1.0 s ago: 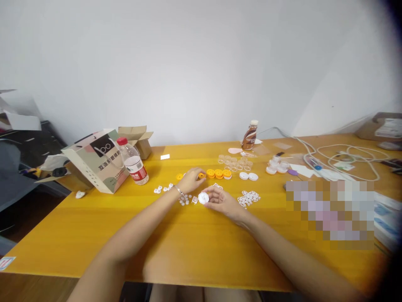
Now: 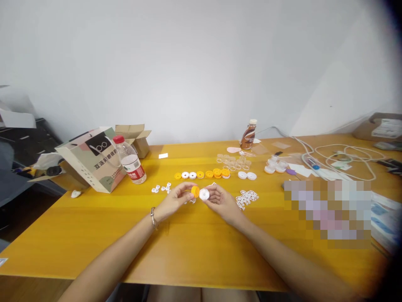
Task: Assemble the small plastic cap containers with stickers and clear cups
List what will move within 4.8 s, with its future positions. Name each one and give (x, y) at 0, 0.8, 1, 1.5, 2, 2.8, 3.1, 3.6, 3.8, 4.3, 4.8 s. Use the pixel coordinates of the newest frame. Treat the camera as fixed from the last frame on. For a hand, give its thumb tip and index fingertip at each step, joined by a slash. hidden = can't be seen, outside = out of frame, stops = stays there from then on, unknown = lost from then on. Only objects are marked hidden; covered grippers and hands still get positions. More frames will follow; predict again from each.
white round plastic base: (204, 194) (203, 199) (203, 201) (203, 202) (199, 208) (205, 228) stops
orange round plastic cap: (195, 192) (198, 198) (199, 198) (199, 200) (197, 205) (205, 222) stops
pile of white printed stickers: (247, 199) (247, 199) (247, 199) (247, 199) (247, 199) (247, 199) (247, 199) (233, 202) (231, 203) (236, 200) (236, 200)
left hand: (194, 195)/(197, 187) (201, 201)/(201, 198) (202, 204)/(201, 199) (202, 204)/(200, 202) (199, 212)/(199, 206) (189, 197)/(193, 195) (195, 202)/(197, 202) (192, 201)/(196, 200) (192, 201)/(196, 200) (197, 198)/(199, 191) (200, 203)/(202, 199)
right hand: (203, 200)/(205, 191) (202, 205)/(200, 198) (204, 205)/(200, 197) (204, 207)/(200, 199) (213, 194)/(210, 184) (228, 181)/(227, 182) (243, 182)/(248, 184) (234, 190)/(237, 189) (233, 189)/(231, 188) (216, 188)/(215, 186) (205, 206)/(204, 201)

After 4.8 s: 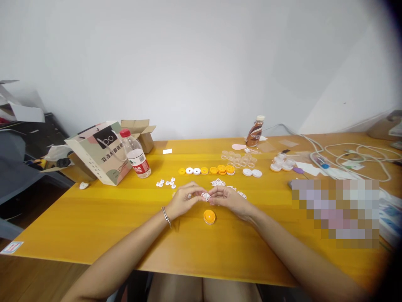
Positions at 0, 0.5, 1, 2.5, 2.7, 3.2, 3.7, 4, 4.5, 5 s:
small white printed sticker: (205, 196) (206, 199) (205, 193) (207, 189) (206, 193) (207, 194) (207, 192) (206, 192) (207, 209) (209, 210)
left hand: (205, 198)/(207, 194) (205, 199)/(208, 195) (204, 195)/(206, 186) (204, 191)/(205, 189) (205, 191)/(207, 190) (205, 191)/(209, 189) (206, 192)/(206, 189) (207, 191)/(204, 190) (208, 211)/(208, 208) (209, 215)/(208, 213)
right hand: (210, 200)/(209, 196) (209, 199)/(209, 198) (209, 192)/(208, 194) (211, 195)/(208, 186) (209, 199)/(206, 190) (209, 195)/(206, 191) (210, 194)/(207, 190) (210, 192)/(206, 190) (212, 223)/(212, 213) (211, 222)/(212, 214)

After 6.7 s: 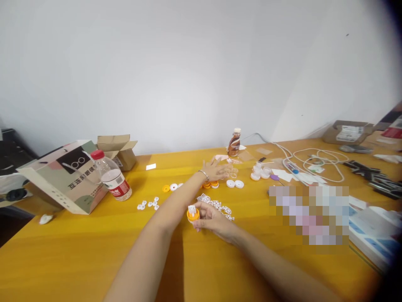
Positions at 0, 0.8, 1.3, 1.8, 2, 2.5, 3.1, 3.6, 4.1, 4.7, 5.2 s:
orange round plastic cap: (193, 216) (194, 217) (193, 216) (195, 219) (195, 218) (190, 215) (190, 217) (189, 218) (187, 223) (185, 227) (188, 223)
small white printed sticker: (192, 210) (193, 210) (191, 211) (194, 213) (194, 213) (188, 210) (186, 213) (184, 216) (183, 218) (182, 222) (184, 218)
bunch of clear plastic cups: (220, 170) (209, 172) (200, 174) (193, 173) stops
clear plastic cup: hidden (229, 170) (229, 170) (229, 169) (225, 167) (181, 199) (183, 214) (181, 218) (179, 220) (178, 225) (181, 220)
right hand: (195, 225)/(193, 212) (196, 224)/(194, 212) (195, 224)/(193, 211) (199, 229)/(194, 216) (198, 228)/(193, 216) (191, 222)/(188, 213) (190, 224)/(186, 217) (189, 225)/(186, 222) (185, 228)/(180, 221) (186, 229)/(182, 226) (187, 228)/(183, 224)

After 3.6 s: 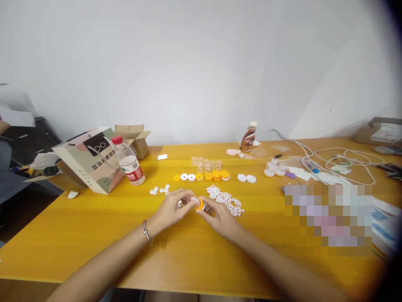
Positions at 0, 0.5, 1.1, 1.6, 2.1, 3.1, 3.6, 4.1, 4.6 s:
orange round plastic cap: (200, 205) (198, 208) (196, 212) (199, 209) (199, 208) (201, 214) (223, 183) hidden hidden
small white printed sticker: (196, 202) (195, 204) (194, 208) (195, 205) (196, 203) (196, 211) hidden hidden hidden
clear plastic cup: (195, 201) (193, 203) (192, 207) (194, 204) (194, 203) (195, 210) (226, 177) (284, 172) (281, 172)
left hand: (196, 202)/(195, 200) (191, 206)/(201, 200) (191, 210)/(200, 205) (191, 205)/(196, 196) (191, 203)/(196, 199) (195, 211)/(195, 207) (195, 218)/(196, 201) (175, 198)/(180, 188) (153, 190)/(154, 190)
right hand: (200, 211)/(197, 208) (197, 213)/(192, 207) (198, 214)/(193, 211) (198, 213)/(194, 210) (199, 212)/(194, 208) (200, 220)/(197, 218) (224, 185)/(220, 180) (277, 176)/(287, 175) unknown

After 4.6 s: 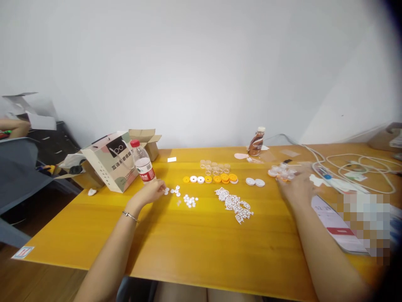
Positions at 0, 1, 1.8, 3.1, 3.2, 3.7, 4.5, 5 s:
small white plastic peg disc: (172, 191) (172, 191) (204, 214) stops
yellow plastic disc with hole: (186, 180) (186, 180) (186, 180) (204, 214) stops
tiny clear plastic piece: (179, 202) (179, 202) (179, 202) (179, 202) (179, 202) (179, 202) (179, 202) (196, 202)
left hand: (165, 191)/(166, 191) (170, 192)/(170, 193) (193, 192)/(193, 190) (203, 218)/(206, 206) (201, 216)/(203, 203) (175, 200)/(176, 201) (177, 201)/(177, 201) (194, 211)/(195, 210)

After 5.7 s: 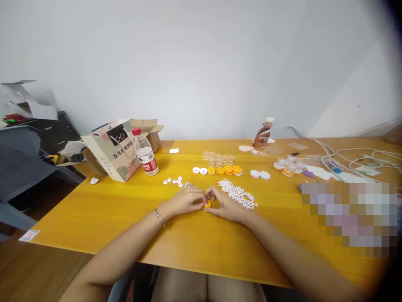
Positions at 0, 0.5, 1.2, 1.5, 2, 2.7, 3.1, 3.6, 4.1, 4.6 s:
yellow plastic disc with hole: (208, 204) (208, 204) (208, 204) (208, 204) (208, 204) (207, 194) (207, 189) stops
tiny white plastic plug: hidden hidden hidden hidden hidden hidden hidden (191, 191) (193, 190) (202, 191)
left hand: (204, 204)/(205, 204) (205, 205)/(205, 205) (206, 205)/(205, 204) (206, 205)/(205, 204) (205, 205)/(204, 205) (205, 196)/(202, 195) (196, 186)/(197, 184) (192, 191)/(196, 190) (194, 192)/(195, 193) (202, 193)/(204, 194)
right hand: (209, 209)/(207, 199) (209, 209)/(207, 200) (208, 208)/(207, 199) (208, 208)/(207, 199) (208, 208)/(206, 197) (206, 200)/(205, 190) (208, 195)/(208, 186) (210, 192)/(209, 184) (209, 193)/(209, 186) (208, 195)/(206, 186)

